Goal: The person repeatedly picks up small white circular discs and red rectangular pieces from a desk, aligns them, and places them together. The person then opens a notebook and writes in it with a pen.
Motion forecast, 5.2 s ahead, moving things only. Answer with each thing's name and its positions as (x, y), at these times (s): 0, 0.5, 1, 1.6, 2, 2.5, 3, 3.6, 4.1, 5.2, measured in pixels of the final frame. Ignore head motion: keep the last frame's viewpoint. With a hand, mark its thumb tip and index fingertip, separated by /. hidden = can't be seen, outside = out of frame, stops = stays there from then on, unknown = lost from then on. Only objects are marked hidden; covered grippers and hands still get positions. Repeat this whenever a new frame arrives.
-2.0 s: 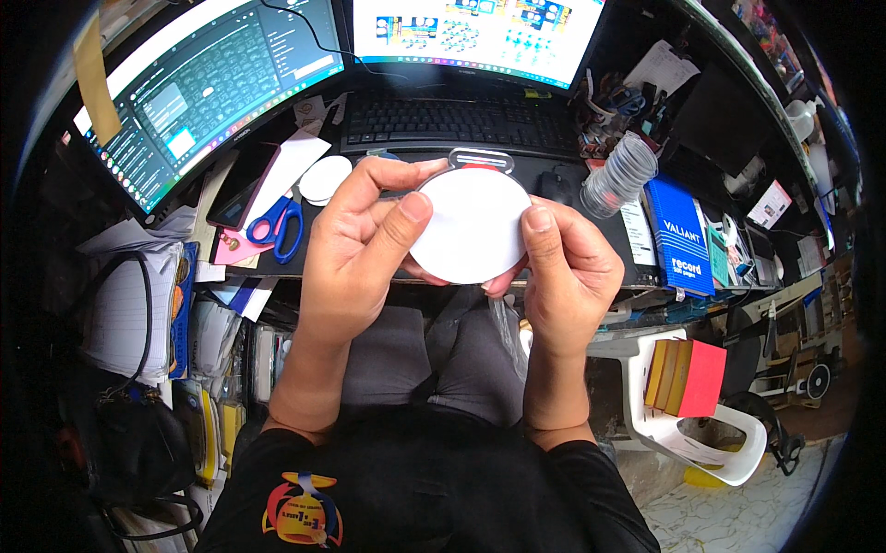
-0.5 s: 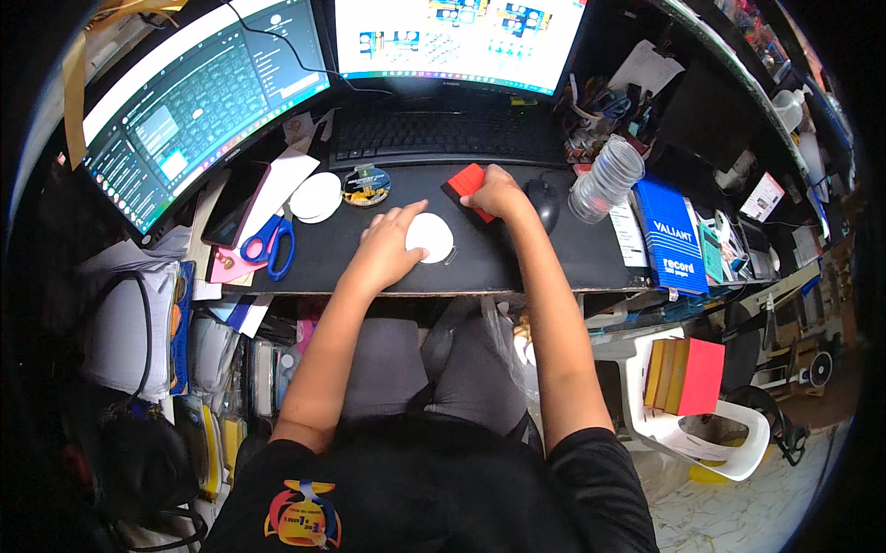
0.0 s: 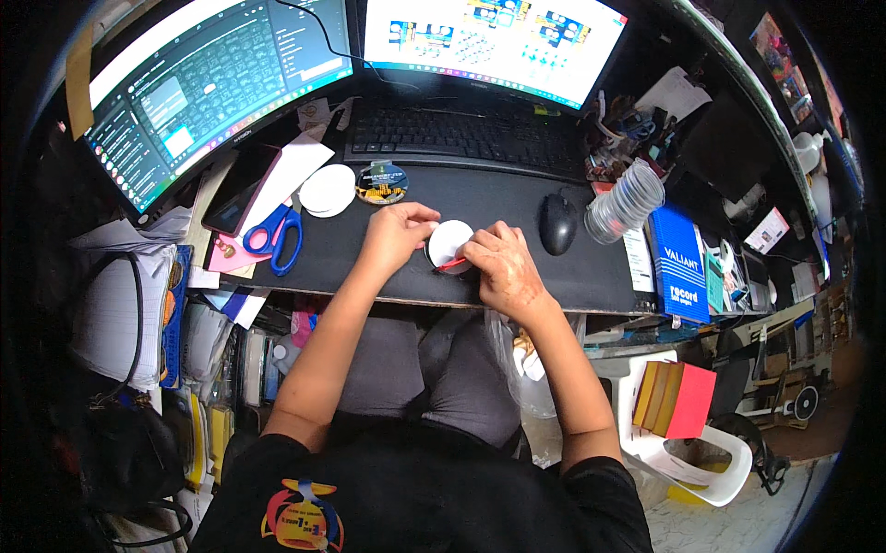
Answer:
red squeegee with black edge: (454, 261) (461, 269) (430, 222) (436, 233) (485, 199) stops
round acrylic medal: (450, 245) (456, 252) (449, 250) (449, 250) (449, 250) (469, 279) (396, 173) (413, 181) stops
white round backing paper: hidden (457, 251) (384, 218) (393, 223) (474, 254) (582, 334) (555, 343) hidden hidden hidden
round acrylic medal: hidden hidden hidden hidden hidden hidden (641, 176) (506, 242) (462, 273) (446, 266)
left hand: (434, 227)/(434, 219) (446, 241)/(436, 237) (369, 211)/(371, 211) (376, 221)/(383, 218) (455, 250)/(445, 247) (479, 320)/(484, 268) (403, 154)/(389, 148) (475, 186)/(530, 208) (429, 224)/(480, 247) (411, 236)/(464, 240)
right hand: (482, 267)/(464, 257) (483, 268)/(470, 261) (452, 226)/(449, 219) (457, 236)/(454, 229) (496, 239)/(508, 204) (576, 331)/(580, 319) (631, 176)/(661, 178) (499, 254)/(548, 201) (469, 195)/(470, 178) (417, 242)/(394, 196)

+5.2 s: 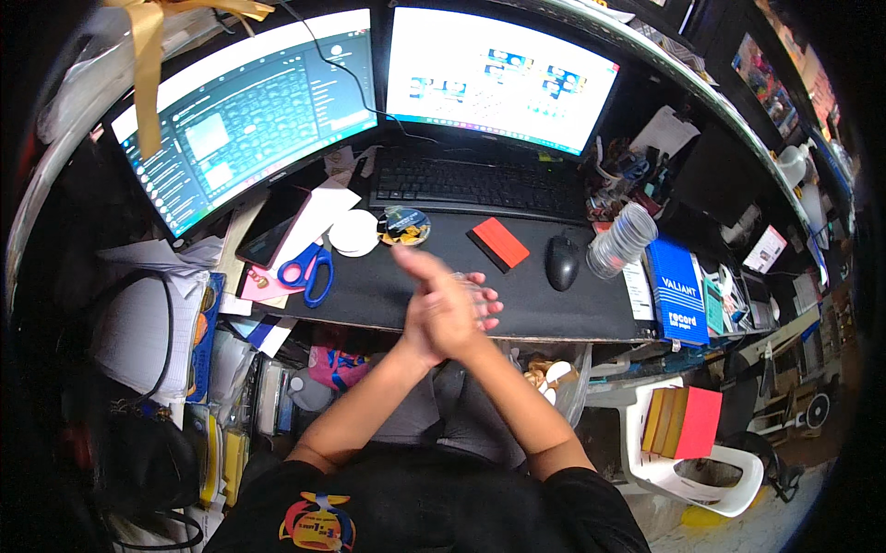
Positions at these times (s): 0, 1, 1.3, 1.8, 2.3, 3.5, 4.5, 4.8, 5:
round acrylic medal: (464, 301) (423, 325) (403, 298) (439, 255) (507, 262) (494, 288) (533, 265) stops
white round sticker: hidden (356, 218) (354, 212) (458, 250) (540, 255) (520, 262) (532, 272) stops
left hand: (433, 275)/(479, 279) (400, 298)/(432, 299) (373, 275)/(404, 269) (448, 257)/(446, 209) (534, 279)/(521, 198) (528, 298)/(524, 216) (544, 273)/(526, 231) (521, 249)/(517, 228) (520, 248)/(520, 220)
right hand: (442, 279)/(421, 239) (354, 226)/(362, 200) (356, 194)/(365, 190) (472, 215)/(469, 209) (574, 260)/(596, 224) (548, 264)/(574, 224) (537, 279)/(573, 236) (561, 279)/(564, 254) (581, 274)/(574, 248)

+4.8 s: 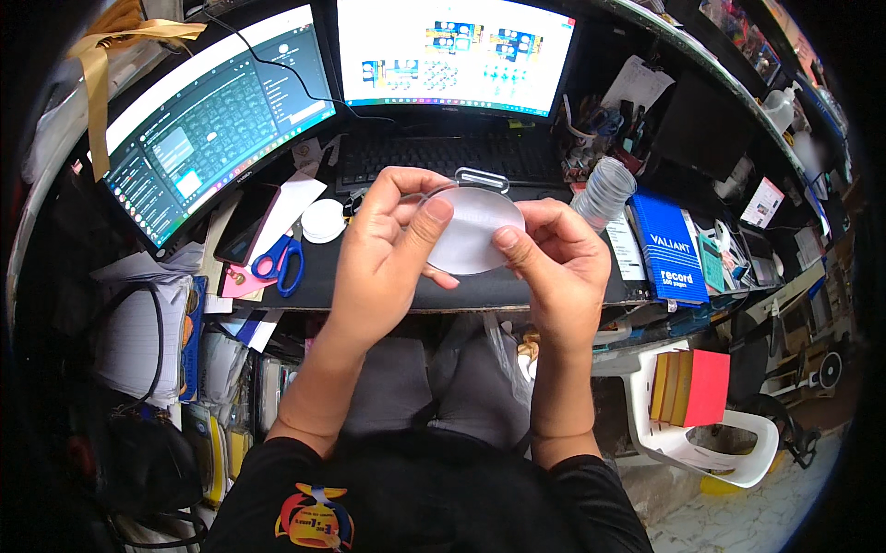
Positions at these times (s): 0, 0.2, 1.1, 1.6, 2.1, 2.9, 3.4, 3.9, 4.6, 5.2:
round acrylic medal: (468, 225) (469, 224) (479, 235) (478, 238) (474, 239) (470, 240) (470, 240) (470, 241) (490, 244) (455, 241)
white round sticker: (471, 231) (472, 228) (480, 239) (479, 241) (476, 243) (470, 243) (471, 244) (471, 244) (490, 248) (455, 241)
left hand: (444, 205)/(447, 186) (440, 203)/(448, 177) (441, 209)/(446, 185) (437, 213)/(447, 189) (435, 212)/(444, 191) (424, 211)/(443, 191) (424, 212)/(441, 190) (421, 215)/(441, 188) (455, 232)/(469, 207) (436, 213)/(443, 212)
right hand: (500, 234)/(503, 207) (522, 225)/(514, 199) (531, 240)/(529, 205) (531, 244)/(530, 207) (530, 247)/(528, 208) (527, 244)/(522, 207) (529, 244)/(526, 208) (526, 244)/(526, 211) (509, 228)/(530, 222) (483, 217)/(484, 219)

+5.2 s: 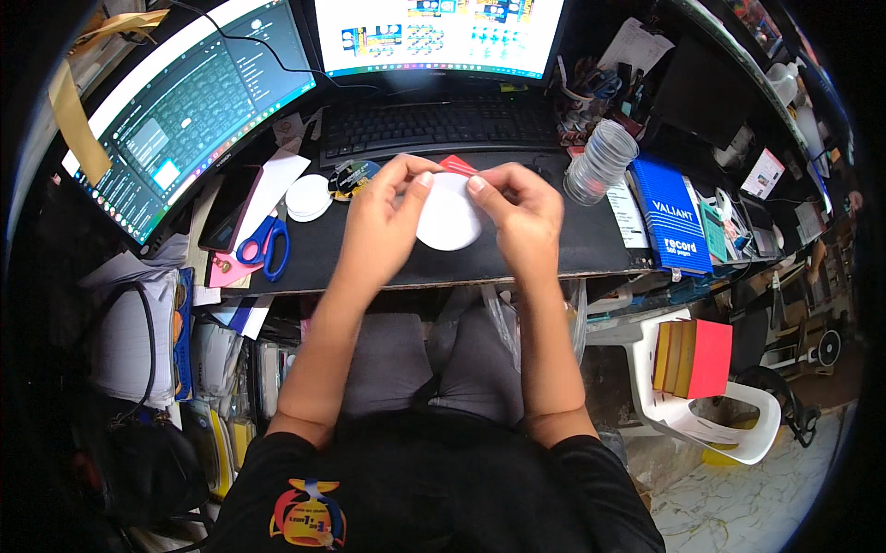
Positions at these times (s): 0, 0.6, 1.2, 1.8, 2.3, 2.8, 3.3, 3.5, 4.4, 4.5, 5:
red squeegee with black edge: (457, 166) (461, 171) (429, 229) (452, 215) (429, 227) (411, 236) (394, 201) (396, 190) (423, 196) (430, 219) (453, 169)
round acrylic medal: (447, 210) (422, 220) (432, 220) (427, 220) stops
white round sticker: (447, 210) (422, 220) (432, 220) (427, 220) stops
white round backing paper: hidden hidden hidden hidden hidden (414, 215) (355, 185) (383, 238) (455, 284) stops
left hand: (426, 181)/(433, 180) (404, 212)/(405, 191) (394, 201)/(405, 195) (413, 204)/(422, 199) (421, 213)/(428, 203) (409, 216)/(404, 211) (333, 187)/(333, 183) (368, 231)/(367, 223) (443, 271)/(441, 264) (444, 273)/(441, 265) (436, 265)/(433, 257)
right hand: (477, 183)/(478, 186) (458, 175)/(473, 160) (447, 233)/(441, 229) (469, 220)/(467, 212) (455, 238)/(447, 225) (430, 243)/(424, 229) (408, 204)/(409, 197) (415, 196)/(413, 188) (440, 204)/(442, 195) (445, 223)/(447, 215) (458, 176)/(477, 152)

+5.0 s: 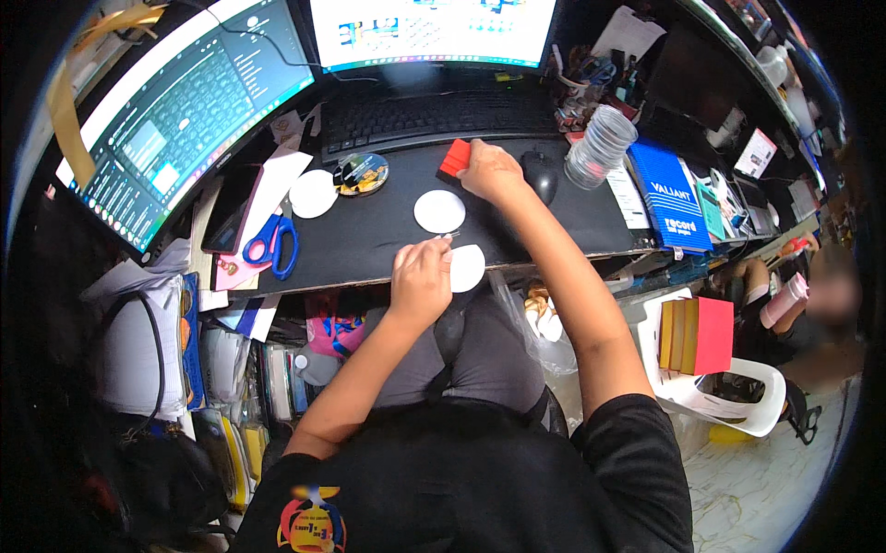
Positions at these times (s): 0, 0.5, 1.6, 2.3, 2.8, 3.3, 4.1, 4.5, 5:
red squeegee with black edge: (455, 159) (477, 176) stops
round acrylic medal: (439, 212) (444, 211) (356, 164) hidden hidden hidden hidden hidden hidden
white round backing paper: (465, 268) (565, 292) hidden hidden hidden hidden hidden hidden hidden
stack of printed medals: (360, 173) (360, 173) (358, 171) (354, 173) (347, 190) (362, 214) (419, 208) (432, 206) (427, 188)
left hand: (446, 254)/(443, 246) (477, 252)/(453, 195) (349, 164)/(336, 153) (352, 177)/(336, 149) (345, 198)/(344, 170) (350, 216)/(342, 189) (408, 291)/(381, 217) (412, 216)/(398, 199) (392, 208)/(371, 178)
right hand: (461, 165)/(479, 141) (570, 301)/(567, 284) (352, 190)/(380, 153) (352, 181)/(371, 171) (354, 200)/(376, 165) (366, 220)/(387, 186) (430, 201)/(435, 173) (462, 206)/(457, 185) (432, 198)/(439, 149)

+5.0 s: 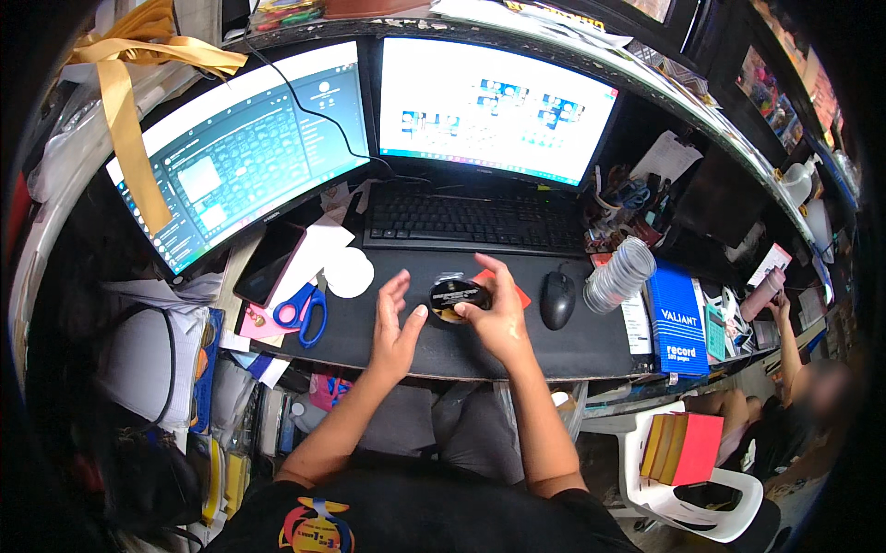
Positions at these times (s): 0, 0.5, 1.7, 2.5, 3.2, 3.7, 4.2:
stack of printed medals: (455, 297) (442, 305) (441, 300) (403, 270) stops
round acrylic medal: hidden hidden hidden hidden (602, 261) (570, 393) hidden
left hand: (421, 310)/(407, 276) (438, 316)/(413, 274) (419, 317)/(402, 281) (395, 299)/(378, 264) (435, 302)/(449, 283) (552, 343)/(587, 373) (560, 361)/(585, 397)
right hand: (458, 307)/(473, 262) (449, 323)/(460, 267) (461, 299)/(458, 274) (534, 234)/(559, 230) (577, 286)/(626, 270) (595, 388)/(583, 325) (592, 376)/(593, 352)

